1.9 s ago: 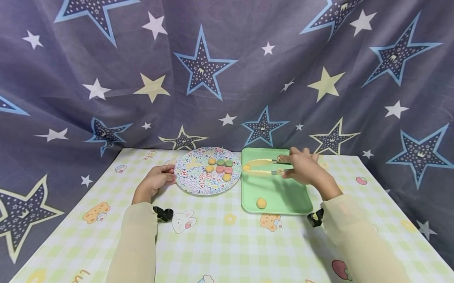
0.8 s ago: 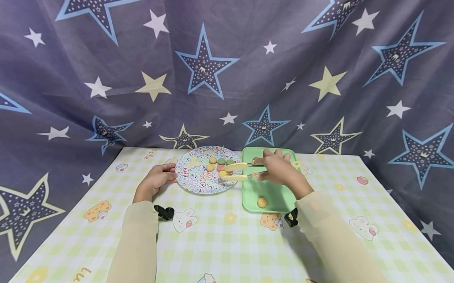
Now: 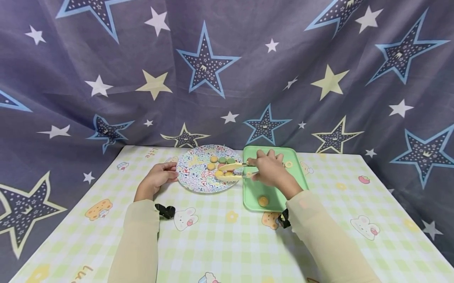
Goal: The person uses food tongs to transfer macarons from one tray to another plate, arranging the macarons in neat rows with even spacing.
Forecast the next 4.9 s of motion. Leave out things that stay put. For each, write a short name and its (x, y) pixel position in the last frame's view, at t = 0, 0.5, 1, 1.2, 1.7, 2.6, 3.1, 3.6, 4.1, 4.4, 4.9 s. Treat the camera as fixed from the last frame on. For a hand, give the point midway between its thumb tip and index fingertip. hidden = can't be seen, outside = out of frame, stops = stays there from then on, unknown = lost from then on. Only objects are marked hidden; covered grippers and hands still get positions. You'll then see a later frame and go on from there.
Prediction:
yellow-tipped food tongs: (243, 171) (243, 170) (244, 170) (244, 170) (258, 172) (283, 190) (293, 198) (293, 198) (293, 198) (293, 195) (289, 188)
orange-yellow macaron: (263, 201) (263, 201) (263, 201) (263, 201) (263, 201) (263, 201) (263, 201) (264, 201) (264, 200) (264, 198) (260, 191)
right hand: (243, 170) (243, 169) (243, 169) (245, 170) (258, 171) (285, 190) (294, 197) (294, 197) (294, 198) (295, 194) (290, 189)

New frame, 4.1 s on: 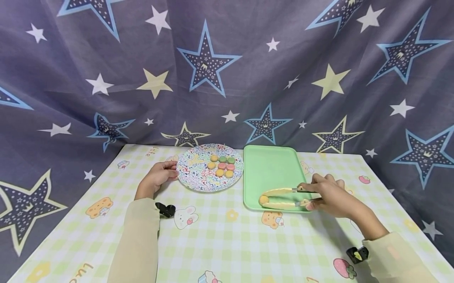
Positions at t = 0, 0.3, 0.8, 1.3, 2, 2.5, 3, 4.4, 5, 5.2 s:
yellow-tipped food tongs: (293, 197) (293, 195) (289, 188) (283, 182) (266, 173) (252, 168) (243, 166) (234, 166) (235, 165) (236, 162)
orange-yellow macaron: (264, 200) (264, 197) (260, 191) (254, 184) (238, 177) (226, 170) (218, 168) (210, 171) stops
right hand: (294, 197) (295, 194) (290, 188) (285, 182) (267, 173) (253, 168) (244, 164) (231, 166) (234, 165) (235, 162)

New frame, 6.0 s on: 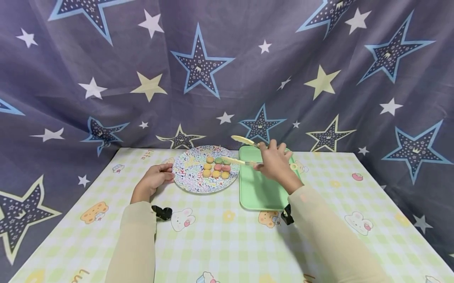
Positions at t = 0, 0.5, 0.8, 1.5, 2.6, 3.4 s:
yellow-tipped food tongs: (251, 154) (276, 154) (287, 154) (310, 159) (319, 169) (319, 168)
right hand: (250, 155) (273, 154) (284, 155) (307, 161) (316, 171) (315, 172)

